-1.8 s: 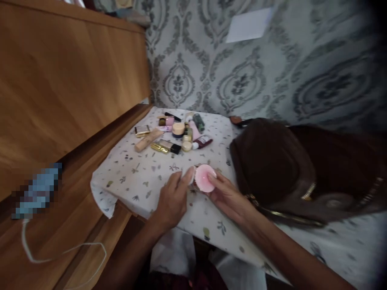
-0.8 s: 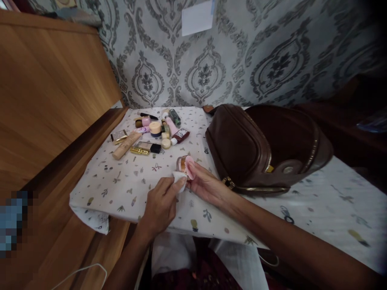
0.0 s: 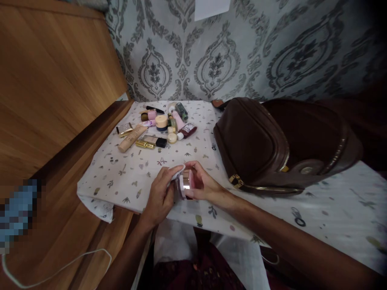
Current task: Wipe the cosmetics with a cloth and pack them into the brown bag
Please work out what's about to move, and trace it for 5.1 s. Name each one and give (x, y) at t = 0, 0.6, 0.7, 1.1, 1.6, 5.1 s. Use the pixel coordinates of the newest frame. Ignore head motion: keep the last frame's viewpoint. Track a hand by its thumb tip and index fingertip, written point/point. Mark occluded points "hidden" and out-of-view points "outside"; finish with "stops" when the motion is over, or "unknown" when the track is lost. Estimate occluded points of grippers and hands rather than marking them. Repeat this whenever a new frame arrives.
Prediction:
round pink cosmetic jar: (187, 184) (184, 175) (184, 172) (187, 162) (189, 159) hidden
small white cloth: (178, 176) (168, 174) (168, 173) (172, 174) (175, 178) (176, 170)
left hand: (174, 182)/(185, 167) (170, 177)/(175, 165) (171, 177)/(175, 164) (175, 178)/(175, 169) (177, 181)/(178, 175) (175, 178)/(183, 172)
right hand: (184, 192)/(184, 167) (193, 174)/(183, 165) (194, 171)/(184, 163) (194, 165)/(191, 153) (189, 168)/(194, 151) unknown

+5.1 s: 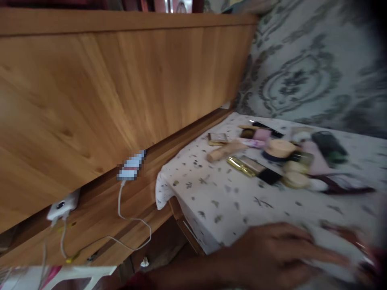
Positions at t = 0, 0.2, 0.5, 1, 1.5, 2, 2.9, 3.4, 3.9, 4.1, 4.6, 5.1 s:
round pink cosmetic jar: hidden (354, 247) (375, 259) outside (386, 277) (364, 285) (346, 270) (362, 281) (366, 284) outside outside (381, 289)
small white cloth: (330, 251) (344, 261) (377, 283) (318, 251) (352, 263) (322, 248) outside (352, 273) (324, 259) (329, 280) (325, 270) outside
left hand: (324, 264)/(352, 269) (321, 269)/(367, 282) (333, 283)/outside (313, 256)/(335, 255) (313, 263)/(361, 270) (307, 248)/(336, 248) outside (303, 264)/outside (304, 259)/(348, 258) (316, 281)/(350, 277) (327, 269)/(335, 265) outside

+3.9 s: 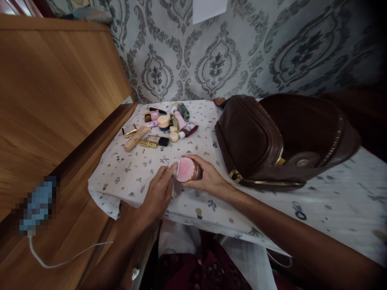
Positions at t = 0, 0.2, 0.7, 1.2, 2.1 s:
small white cloth: (175, 171) (177, 179) (173, 176) (179, 182) (168, 171)
left hand: (171, 177)/(180, 164) (175, 183)/(181, 172) (172, 175)/(175, 171) (181, 180)/(186, 173) (171, 167)/(175, 161)

